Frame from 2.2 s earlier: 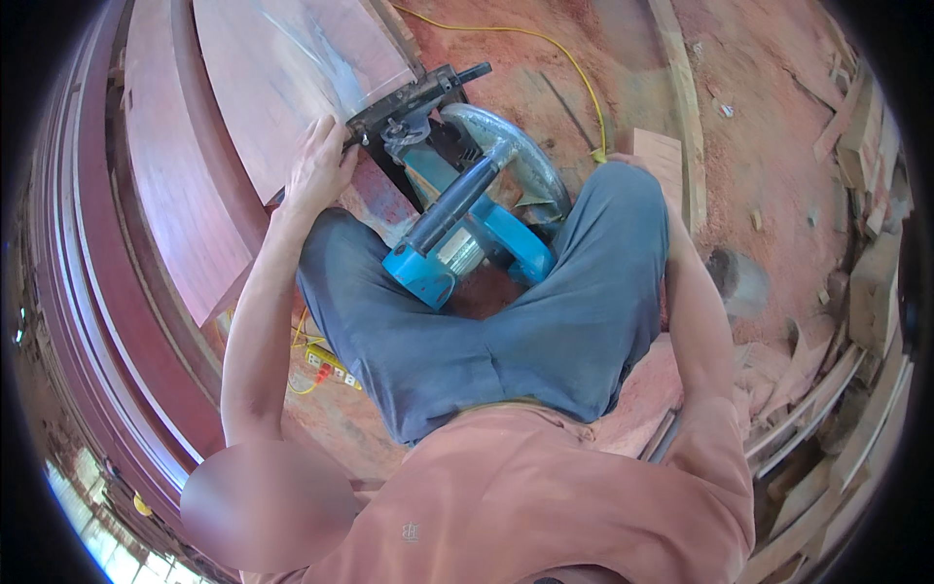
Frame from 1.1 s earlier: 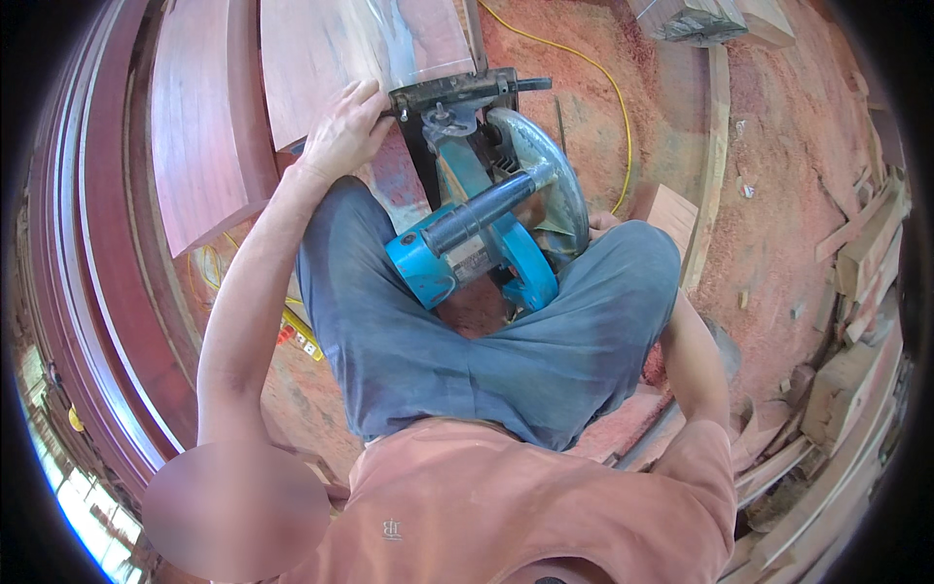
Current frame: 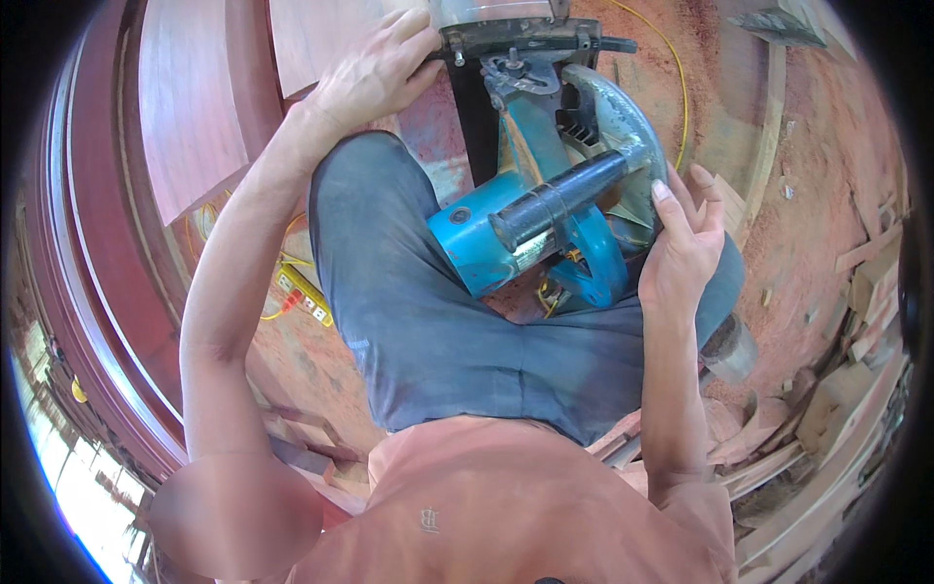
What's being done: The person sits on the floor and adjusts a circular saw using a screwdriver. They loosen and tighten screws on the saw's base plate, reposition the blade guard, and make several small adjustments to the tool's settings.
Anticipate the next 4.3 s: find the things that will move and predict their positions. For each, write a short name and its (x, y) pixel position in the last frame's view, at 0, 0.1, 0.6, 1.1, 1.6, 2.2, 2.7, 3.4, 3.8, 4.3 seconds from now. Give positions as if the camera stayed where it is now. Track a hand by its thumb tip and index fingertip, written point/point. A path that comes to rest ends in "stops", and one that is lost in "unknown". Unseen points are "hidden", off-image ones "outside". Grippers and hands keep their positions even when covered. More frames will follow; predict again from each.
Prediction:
blue circular saw: (543, 178) (546, 179) (548, 178) (541, 176) (550, 180) (556, 183) (559, 183) (561, 185) (558, 185) (566, 188)
right hand: (664, 184)/(690, 164) (657, 181)/(690, 156) (642, 178)/(658, 128) (642, 178)/(657, 128) (646, 177)/(661, 130) (653, 179)/(666, 128) (656, 181)/(670, 127) (657, 180)/(672, 127) (657, 180)/(673, 129) (666, 180)/(684, 129)

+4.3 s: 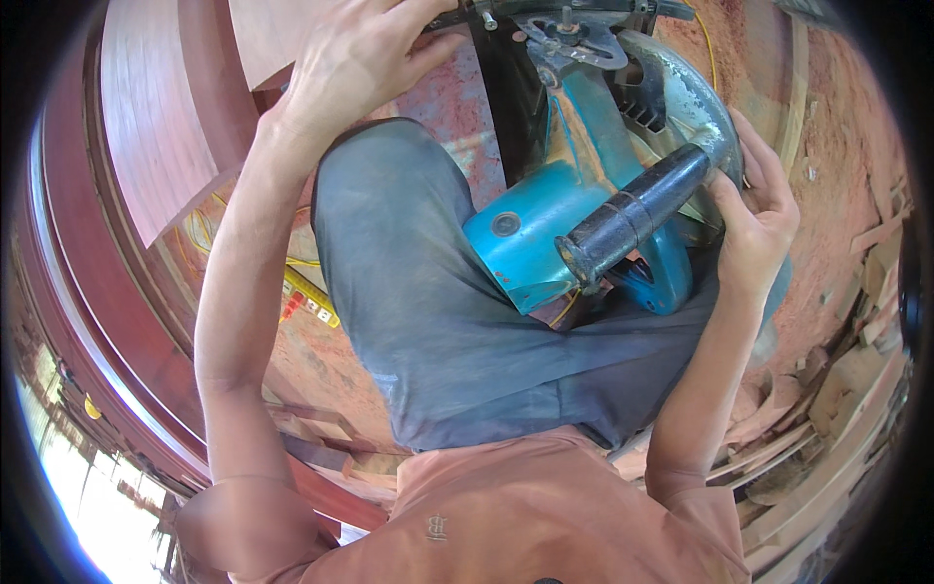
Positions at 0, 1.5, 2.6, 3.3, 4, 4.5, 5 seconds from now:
blue circular saw: (604, 181) (576, 162) (584, 163) (582, 161) stops
left hand: (446, 37)/(444, 9) (403, 35)/(401, 17) (414, 31)/(412, 13) (416, 27)/(412, 15) (416, 28)/(411, 15) (414, 34)/(409, 15) (407, 40)/(392, 25)
right hand: (712, 173)/(732, 115) (675, 169)/(690, 109) (683, 166)/(700, 112) (684, 171)/(696, 110) (683, 174)/(696, 110) (680, 169)/(697, 107) (683, 162)/(699, 109)

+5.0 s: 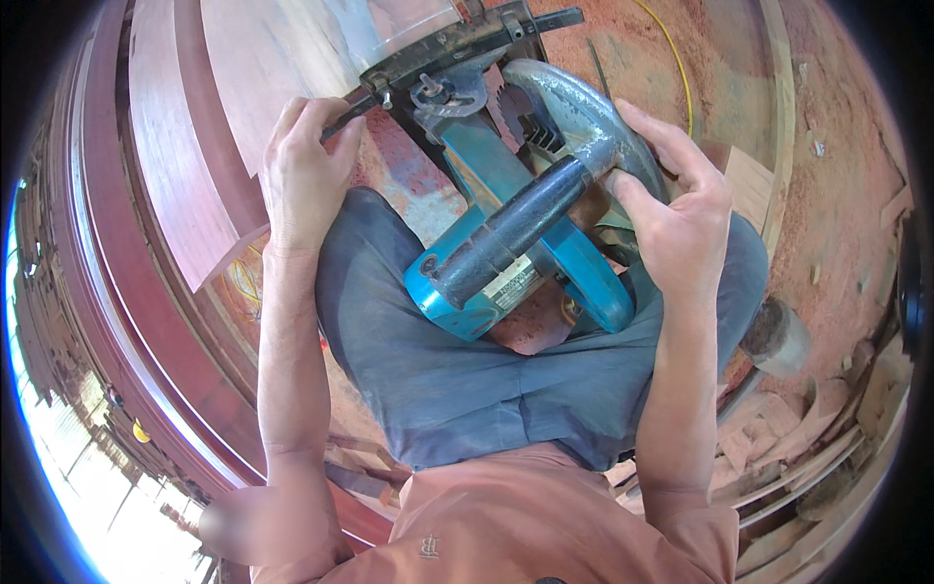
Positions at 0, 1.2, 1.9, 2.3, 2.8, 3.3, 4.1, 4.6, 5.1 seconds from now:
left hand: (360, 120)/(347, 109) (393, 98)/(387, 122) (395, 99)/(395, 130) (396, 92)/(402, 123) (394, 92)/(405, 121) (389, 93)/(406, 107) (399, 102)/(401, 114) (516, 255)/(482, 211) (520, 248)/(489, 211)
right hand: (619, 171)/(621, 110) (612, 172)/(616, 108) (613, 173)/(617, 110) (613, 173)/(619, 109) (611, 172)/(617, 108) (612, 168)/(616, 106) (635, 189)/(645, 107) (644, 244)/(664, 155) (680, 124)/(677, 115)

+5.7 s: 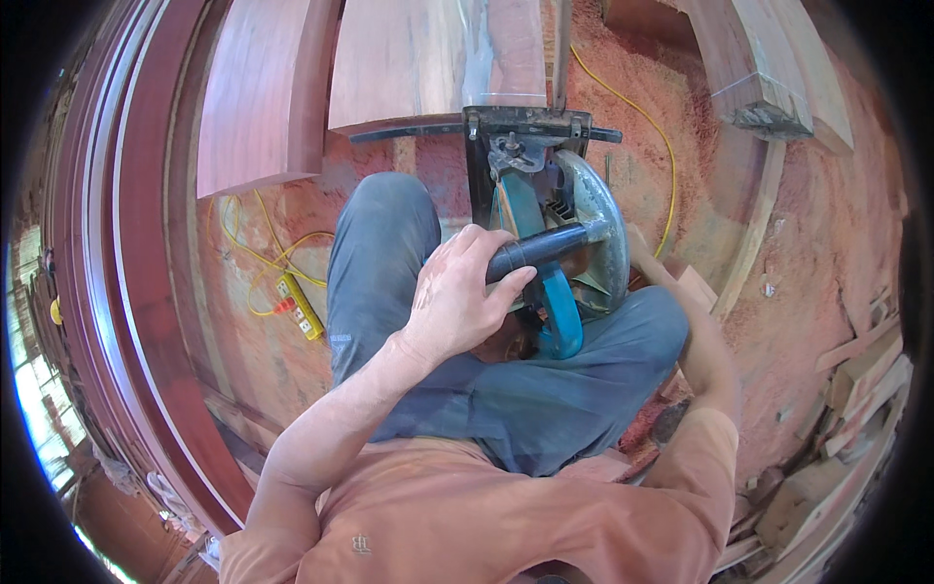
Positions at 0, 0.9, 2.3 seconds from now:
long screwdriver with yellow and black handle: (583, 222) (502, 312) (499, 280)
left hand: (523, 275)/(508, 242) (494, 179)/(515, 202) (500, 163)/(519, 189)
right hand: (599, 239)/(607, 238) (493, 399)/(521, 316) (467, 390)/(507, 315)

